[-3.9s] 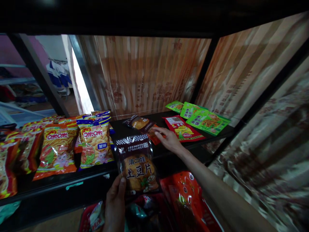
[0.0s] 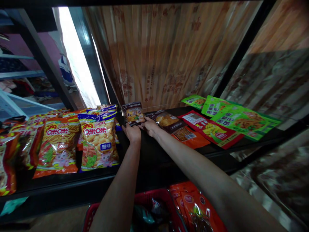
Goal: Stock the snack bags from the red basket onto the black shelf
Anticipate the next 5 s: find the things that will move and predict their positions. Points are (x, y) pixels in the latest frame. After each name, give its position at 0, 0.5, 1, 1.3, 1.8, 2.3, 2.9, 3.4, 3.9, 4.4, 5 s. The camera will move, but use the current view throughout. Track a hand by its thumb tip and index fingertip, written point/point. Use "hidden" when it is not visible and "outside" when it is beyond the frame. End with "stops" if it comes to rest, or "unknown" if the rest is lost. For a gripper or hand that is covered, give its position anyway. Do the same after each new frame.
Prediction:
right hand: (142, 127)/(141, 117) (141, 125)/(141, 118) (140, 123)/(140, 126) (139, 124)/(140, 128) (141, 125)/(141, 128) (144, 124)/(145, 119) (140, 118)/(143, 114) (134, 115)/(138, 110) (134, 115)/(137, 112) (135, 115)/(138, 113) (137, 115)/(140, 110)

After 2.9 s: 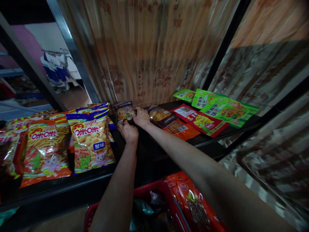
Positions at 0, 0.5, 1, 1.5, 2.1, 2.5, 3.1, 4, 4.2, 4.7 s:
brown potato chip bag: (159, 115) (159, 115) (159, 115) (159, 115) (159, 115) (154, 114) (160, 113) (165, 200) (160, 217) outside
left hand: (129, 127)/(127, 121) (132, 127)/(132, 125) (137, 130)/(133, 128) (137, 129)/(134, 128) (134, 129)/(132, 126) (136, 129)/(133, 121) (163, 151)/(165, 142) (140, 218)/(145, 194) (136, 224)/(138, 209) outside
right hand: (133, 114)/(136, 110) (126, 111)/(131, 106) (127, 111)/(130, 108) (127, 112)/(131, 109) (129, 111)/(133, 105) (158, 113)/(156, 107) (162, 120)/(161, 114) (198, 225)/(183, 210) outside/(179, 229) (200, 222)/(187, 213)

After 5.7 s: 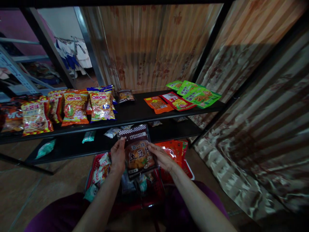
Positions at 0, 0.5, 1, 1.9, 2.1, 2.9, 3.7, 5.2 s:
brown potato chip bag: (137, 151) (137, 138) (140, 131) (141, 131) (142, 131) (138, 131) (136, 133) (134, 135)
left hand: (125, 138)/(127, 141) (123, 131)/(128, 132) (135, 150)/(136, 147) (134, 149)/(130, 150) (133, 149)/(130, 151) (133, 153)/(131, 151) (131, 155)/(128, 154) unknown
right hand: (149, 147)/(144, 144) (150, 150)/(147, 143) (151, 148)/(150, 138) (151, 152)/(151, 134) (152, 152)/(152, 134) (154, 149)/(153, 135) (153, 149)/(149, 142) (152, 152)/(148, 144)

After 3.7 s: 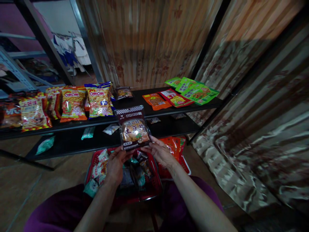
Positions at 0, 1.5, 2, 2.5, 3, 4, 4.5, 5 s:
brown potato chip bag: (133, 128) (132, 131) (133, 130) (129, 127) (122, 139) (132, 151) (132, 151) (135, 150)
right hand: (149, 144)/(146, 137) (148, 146)/(145, 139) (149, 145)/(146, 139) (148, 146)/(145, 137) (132, 176)/(128, 165) (143, 146)/(144, 143) (143, 146)/(145, 141) (145, 143)/(147, 139)

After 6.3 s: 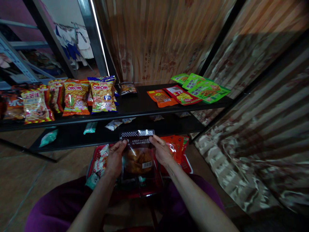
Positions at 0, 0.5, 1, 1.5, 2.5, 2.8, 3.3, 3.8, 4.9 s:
brown potato chip bag: (138, 155) (138, 156) (128, 143) (132, 134) (135, 130) (128, 118) (137, 113) (142, 121) (141, 106)
left hand: (126, 142)/(128, 142) (129, 142)/(130, 143) (118, 134)/(118, 133) (120, 129)/(125, 127) (130, 150)/(128, 144) (129, 147)/(125, 137) (142, 152)/(144, 134) (129, 136)/(131, 133) (132, 116)/(132, 119)
right hand: (150, 138)/(147, 136) (149, 137)/(147, 136) (146, 155)/(142, 146) (147, 153)/(144, 141) (147, 149)/(145, 136) (146, 144)/(153, 127) (142, 131)/(144, 122) (151, 130)/(151, 126) (153, 114)/(153, 115)

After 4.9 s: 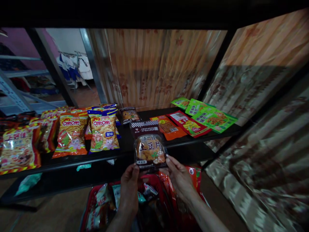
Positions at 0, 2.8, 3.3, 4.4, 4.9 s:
brown potato chip bag: (149, 145) (131, 118) stops
left hand: (140, 162)/(138, 163) (131, 133)/(127, 125) (134, 134)/(132, 128) unknown
right hand: (165, 158)/(163, 155) (142, 125)/(144, 121) (142, 126)/(143, 122) (148, 188)/(144, 182) unknown

